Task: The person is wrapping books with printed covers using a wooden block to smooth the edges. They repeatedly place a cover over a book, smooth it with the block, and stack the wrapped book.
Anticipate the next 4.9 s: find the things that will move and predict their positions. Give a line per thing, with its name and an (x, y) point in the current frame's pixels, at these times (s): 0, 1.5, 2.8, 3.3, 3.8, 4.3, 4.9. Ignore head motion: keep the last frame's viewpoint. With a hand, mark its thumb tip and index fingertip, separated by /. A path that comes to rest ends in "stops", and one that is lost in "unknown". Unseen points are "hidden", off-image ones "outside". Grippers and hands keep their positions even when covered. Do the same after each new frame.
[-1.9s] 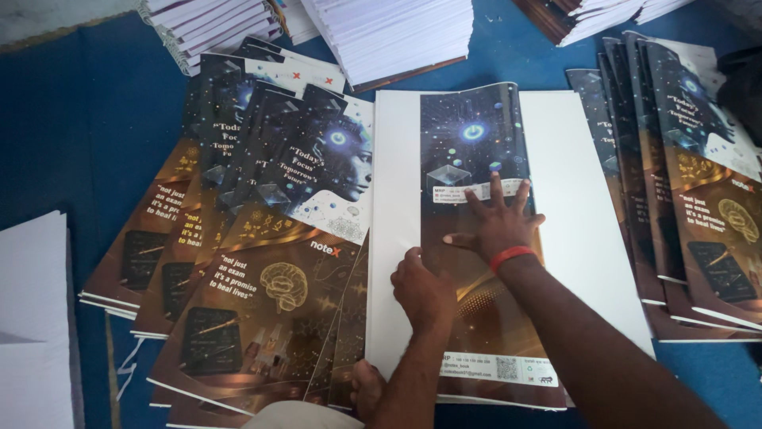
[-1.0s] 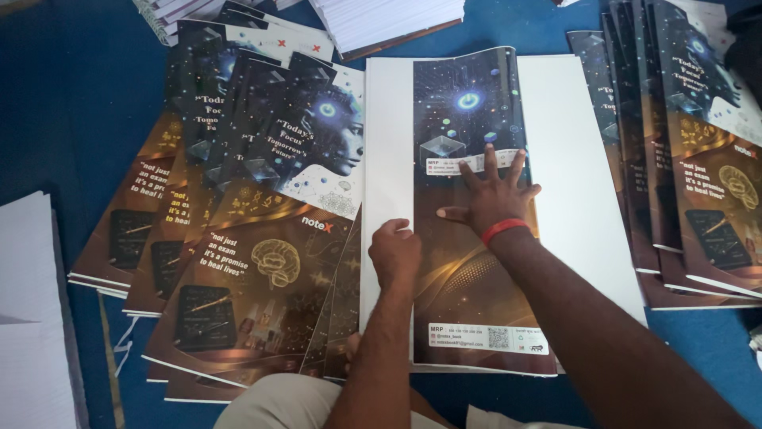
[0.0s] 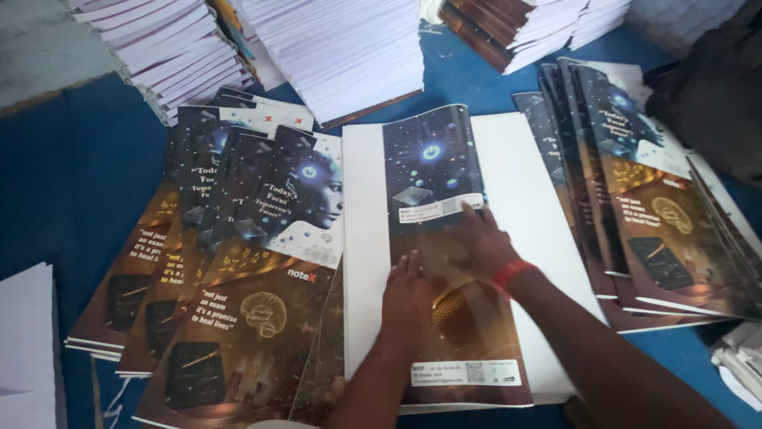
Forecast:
brown wooden block: hidden (567, 409) (474, 229) (464, 221) (470, 234) (483, 258) (485, 300)
left hand: (426, 287)/(423, 264) (438, 321)/(427, 254) (438, 327)/(425, 245) (436, 329)/(426, 246) stops
right hand: (450, 265)/(447, 228) (576, 423)/(571, 406) (479, 241)/(473, 229) (474, 236)/(466, 219) (486, 242)/(472, 230) (511, 266)/(484, 253) (497, 283)/(483, 281)

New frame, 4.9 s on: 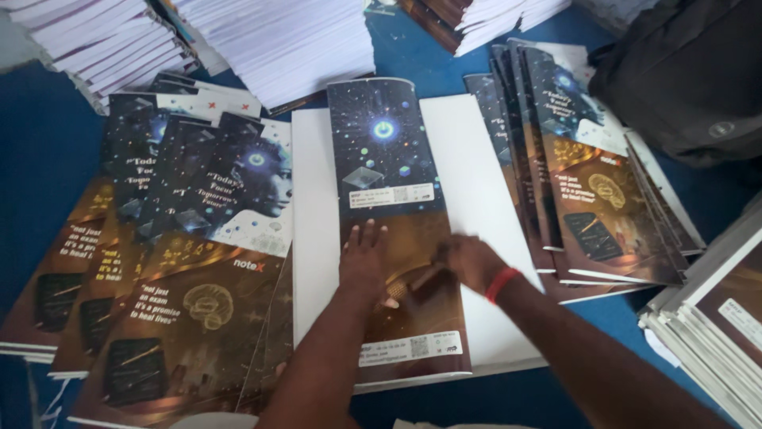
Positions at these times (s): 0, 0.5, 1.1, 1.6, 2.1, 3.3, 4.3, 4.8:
brown wooden block: (436, 275) (430, 280) (439, 274) (461, 286) (467, 330) (476, 262) (460, 190) (453, 166)
left hand: (394, 306)/(382, 226) (393, 307)/(381, 225) (394, 306)/(381, 224) (394, 305)/(383, 223) (395, 304)/(381, 224) (386, 313)/(383, 230) (383, 320)/(385, 232) (386, 323)/(386, 234)
right hand: (446, 258)/(434, 257) (446, 269)/(432, 265) (468, 273)/(442, 263) (487, 289)/(456, 288) (491, 328)/(462, 324) (450, 307)/(452, 267) (435, 224)/(437, 191) (430, 196)/(432, 166)

